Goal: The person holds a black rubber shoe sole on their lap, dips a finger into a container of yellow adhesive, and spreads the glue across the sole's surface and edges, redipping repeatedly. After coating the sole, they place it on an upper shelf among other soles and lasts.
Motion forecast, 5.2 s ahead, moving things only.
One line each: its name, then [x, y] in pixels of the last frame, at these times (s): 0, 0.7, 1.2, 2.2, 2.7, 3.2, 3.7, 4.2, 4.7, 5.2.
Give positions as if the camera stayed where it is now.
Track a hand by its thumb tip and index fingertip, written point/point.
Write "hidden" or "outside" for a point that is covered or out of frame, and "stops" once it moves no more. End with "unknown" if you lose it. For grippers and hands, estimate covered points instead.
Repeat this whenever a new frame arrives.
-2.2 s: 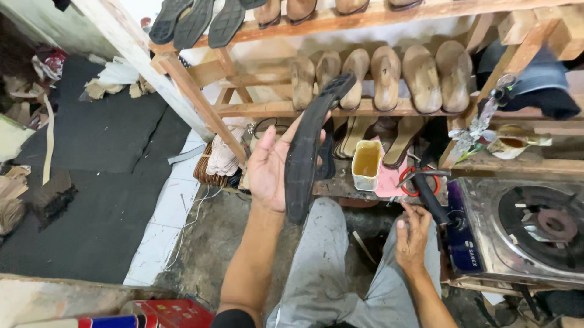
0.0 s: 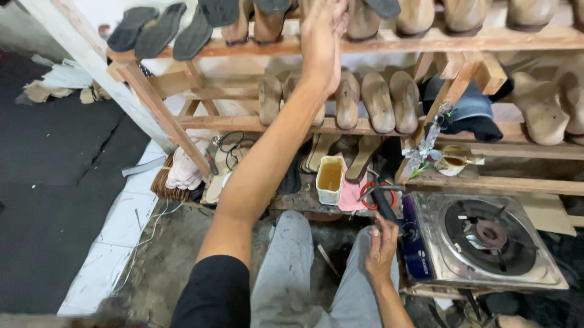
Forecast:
black rubber shoe sole: [291, 173] [287, 160] [266, 277] [272, 196] [228, 196] [244, 208] [264, 265] [262, 262] [275, 264] [276, 247]
right hand: [376, 228]/[377, 214] [372, 223]/[379, 208] [348, 198]/[334, 179] [329, 254]/[302, 221] [324, 271]/[307, 232] [339, 230]/[330, 199] [340, 190]/[346, 171] [333, 198]/[331, 198] [346, 233]/[302, 217] [322, 277]/[296, 244]

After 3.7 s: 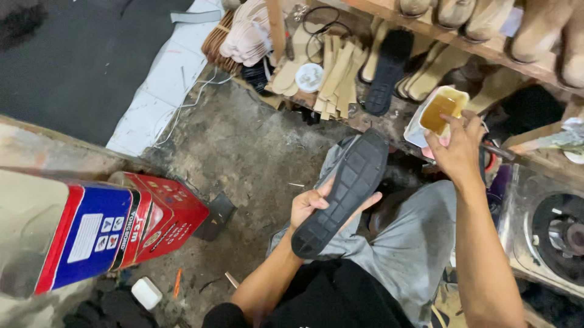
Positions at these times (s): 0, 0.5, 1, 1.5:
black rubber shoe sole: [342, 193] [340, 188] [351, 195] [356, 177]
left hand: [323, 200]/[361, 161] [318, 192]/[360, 163] [326, 194]/[362, 173] [334, 172]/[365, 166]
right hand: [428, 133]/[447, 113] [440, 146]/[424, 142] [477, 208]/[405, 159] [420, 238]/[381, 183]

